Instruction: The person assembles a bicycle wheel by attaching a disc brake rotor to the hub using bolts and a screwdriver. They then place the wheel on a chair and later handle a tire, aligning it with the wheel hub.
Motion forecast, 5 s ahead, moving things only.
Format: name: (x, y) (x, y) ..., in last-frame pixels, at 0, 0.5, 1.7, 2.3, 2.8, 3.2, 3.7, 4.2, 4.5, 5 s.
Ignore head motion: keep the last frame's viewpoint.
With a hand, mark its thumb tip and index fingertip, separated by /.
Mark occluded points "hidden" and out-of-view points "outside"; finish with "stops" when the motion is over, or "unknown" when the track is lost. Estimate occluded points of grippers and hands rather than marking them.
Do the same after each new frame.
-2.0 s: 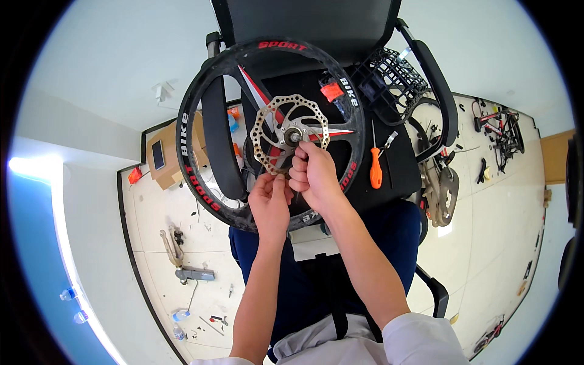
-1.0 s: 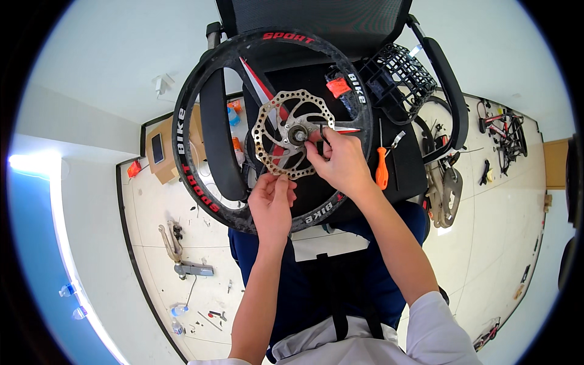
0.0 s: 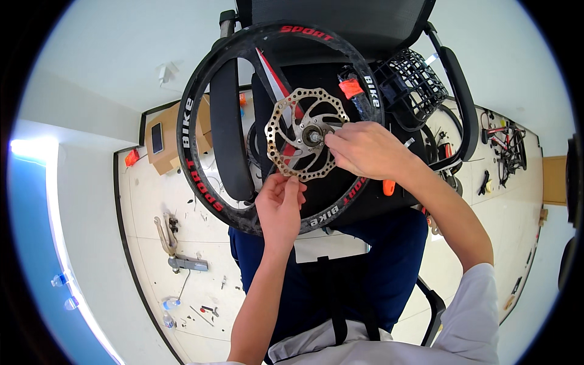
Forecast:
black L-shaped hex key: (326, 133) (323, 138) hidden (337, 142) (328, 138) (323, 137) (326, 138) (324, 139) (323, 138) (321, 137)
left hand: (294, 176)/(297, 178) (294, 176)/(299, 180) (298, 179)/(295, 172) (276, 134)/(270, 128) (277, 136)/(273, 130) (281, 137)/(277, 129) stops
right hand: (337, 153)/(342, 147) (332, 153)/(336, 145) (353, 192)/(349, 206) (333, 147)/(330, 152) (330, 145)/(324, 150) (322, 146)/(324, 149) (327, 146)/(330, 150) (324, 140)/(324, 150) (322, 146)/(331, 151) (322, 153)/(332, 150)

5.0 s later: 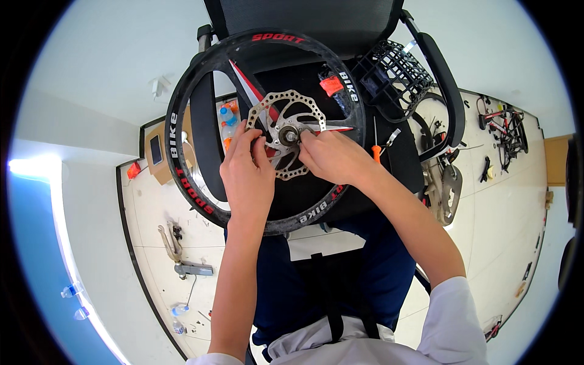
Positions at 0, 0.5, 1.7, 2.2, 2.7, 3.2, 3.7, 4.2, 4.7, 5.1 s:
black L-shaped hex key: (301, 136) (299, 133) (306, 140) (305, 139) (301, 140) (297, 138) (322, 181) (319, 191) (303, 187) (293, 163)
left hand: (259, 140)/(257, 133) (260, 139)/(257, 133) (266, 138)/(264, 131) (265, 140)/(262, 133) (260, 140)/(257, 134) (261, 137)/(258, 130) (289, 174)/(289, 161) (312, 197)/(317, 185) (294, 192)/(299, 182) (290, 166)/(292, 153)
right hand: (304, 152)/(314, 148) (311, 147)/(319, 137) (305, 142)/(309, 149) (304, 148)/(314, 149) (298, 147)/(305, 153) (296, 137)/(295, 150) (324, 184)/(324, 201) (325, 192)/(334, 209) (308, 190)/(310, 205) (303, 165)/(303, 179)

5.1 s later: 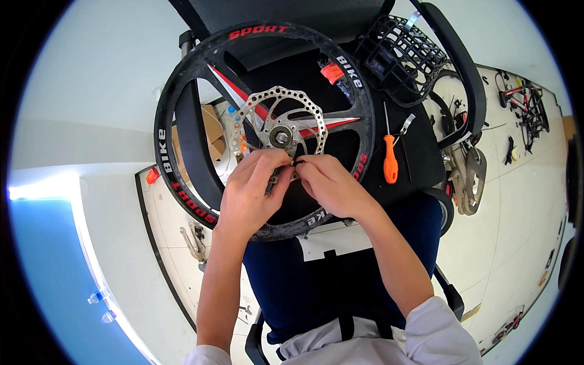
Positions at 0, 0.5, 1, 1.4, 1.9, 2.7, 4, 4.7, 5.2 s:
black L-shaped hex key: (290, 166) (281, 157) (274, 162) (274, 161) (275, 163) (280, 156) (269, 133) hidden hidden
left hand: (287, 169)/(285, 157) (276, 160)/(276, 142) (278, 159)/(276, 140) (280, 158)/(275, 137) (283, 158)/(275, 139) (280, 157)/(277, 137) (256, 116)/(257, 108) (288, 117)/(298, 83) (301, 147)/(322, 122)
right hand: (301, 167)/(304, 181) (291, 156)/(294, 169) (284, 158)/(293, 167) (289, 158)/(294, 156) (291, 168)/(295, 158) (290, 159)/(292, 155) (283, 155)/(294, 159) (267, 144)/(273, 119) (270, 168)/(277, 153)

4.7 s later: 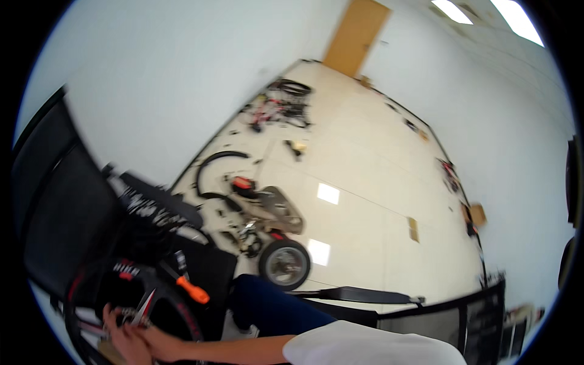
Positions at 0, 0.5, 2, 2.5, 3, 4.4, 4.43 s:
black L-shaped hex key: hidden hidden (146, 343) (133, 347) hidden (137, 352) (134, 350)
left hand: (124, 326)/(109, 306) (145, 334)/(138, 313) (174, 364)/(169, 361) (123, 358)/(115, 349) (120, 309)/(112, 301) outside/(137, 362) (137, 362)/(131, 357)
right hand: (133, 347)/(122, 332) (150, 356)/(145, 346) (150, 339)/(143, 338) (148, 339)/(148, 336) (146, 341)/(147, 339) (146, 347)/(145, 343) (145, 346)/(145, 342)

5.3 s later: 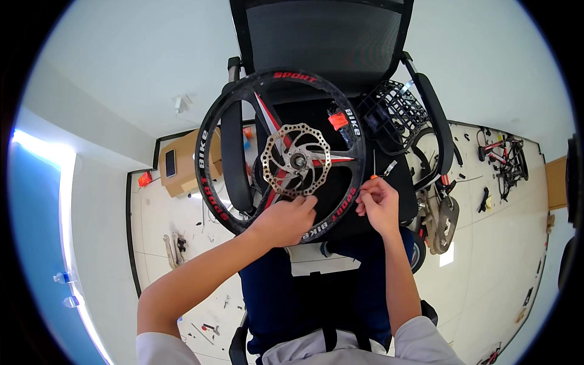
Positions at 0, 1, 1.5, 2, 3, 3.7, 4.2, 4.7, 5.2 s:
black L-shaped hex key: hidden (301, 153) hidden hidden (288, 168) hidden hidden (348, 162) hidden
left hand: (302, 219)/(301, 216) (303, 133)/(295, 129) (332, 140)/(329, 134) (309, 218)/(313, 215) (272, 166)/(276, 155) (314, 123)/(320, 119) (307, 134)/(311, 131) (333, 164)/(339, 155) (299, 228)/(292, 222)
right hand: (361, 191)/(361, 190) (299, 172)/(304, 180) (304, 175)/(307, 178) (359, 210)/(358, 209) (304, 179)/(305, 174) (297, 172)/(303, 176) (299, 169)/(307, 169) (352, 172)/(349, 172) (331, 194)/(327, 183)

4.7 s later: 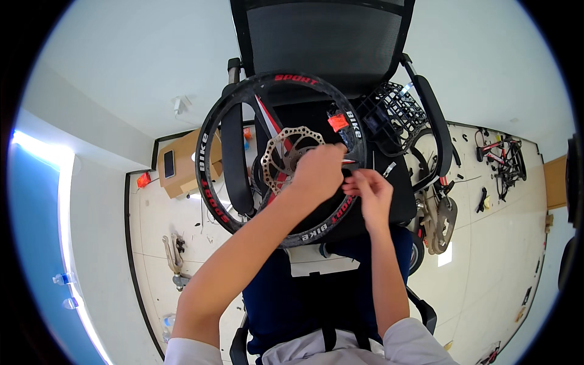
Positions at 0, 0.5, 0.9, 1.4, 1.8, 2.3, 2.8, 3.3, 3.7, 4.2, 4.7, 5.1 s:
black L-shaped hex key: (349, 164) hidden hidden hidden (321, 215) (318, 175) (321, 178) (321, 178) (318, 178) (316, 179) (295, 200) (289, 171)
left hand: (333, 165)/(339, 156) (300, 229)/(293, 224) (286, 200)/(286, 191) (331, 148)/(328, 142) (317, 241)/(319, 237) (335, 272)/(335, 254) (325, 266)/(324, 252) (325, 268)/(325, 253) (326, 269)/(323, 254) (326, 270)/(325, 255) (286, 221)/(284, 217) (268, 168)/(269, 167)
right hand: (352, 174)/(349, 173) (331, 196)/(327, 185) (304, 186)/(303, 179) (311, 174)/(315, 173) (328, 205)/(324, 197) (318, 180)/(319, 175) (318, 181)/(320, 177) (314, 179)/(319, 176) (314, 181)/(318, 176) (311, 181)/(318, 180) (309, 170)/(308, 175) (307, 166)/(302, 175)

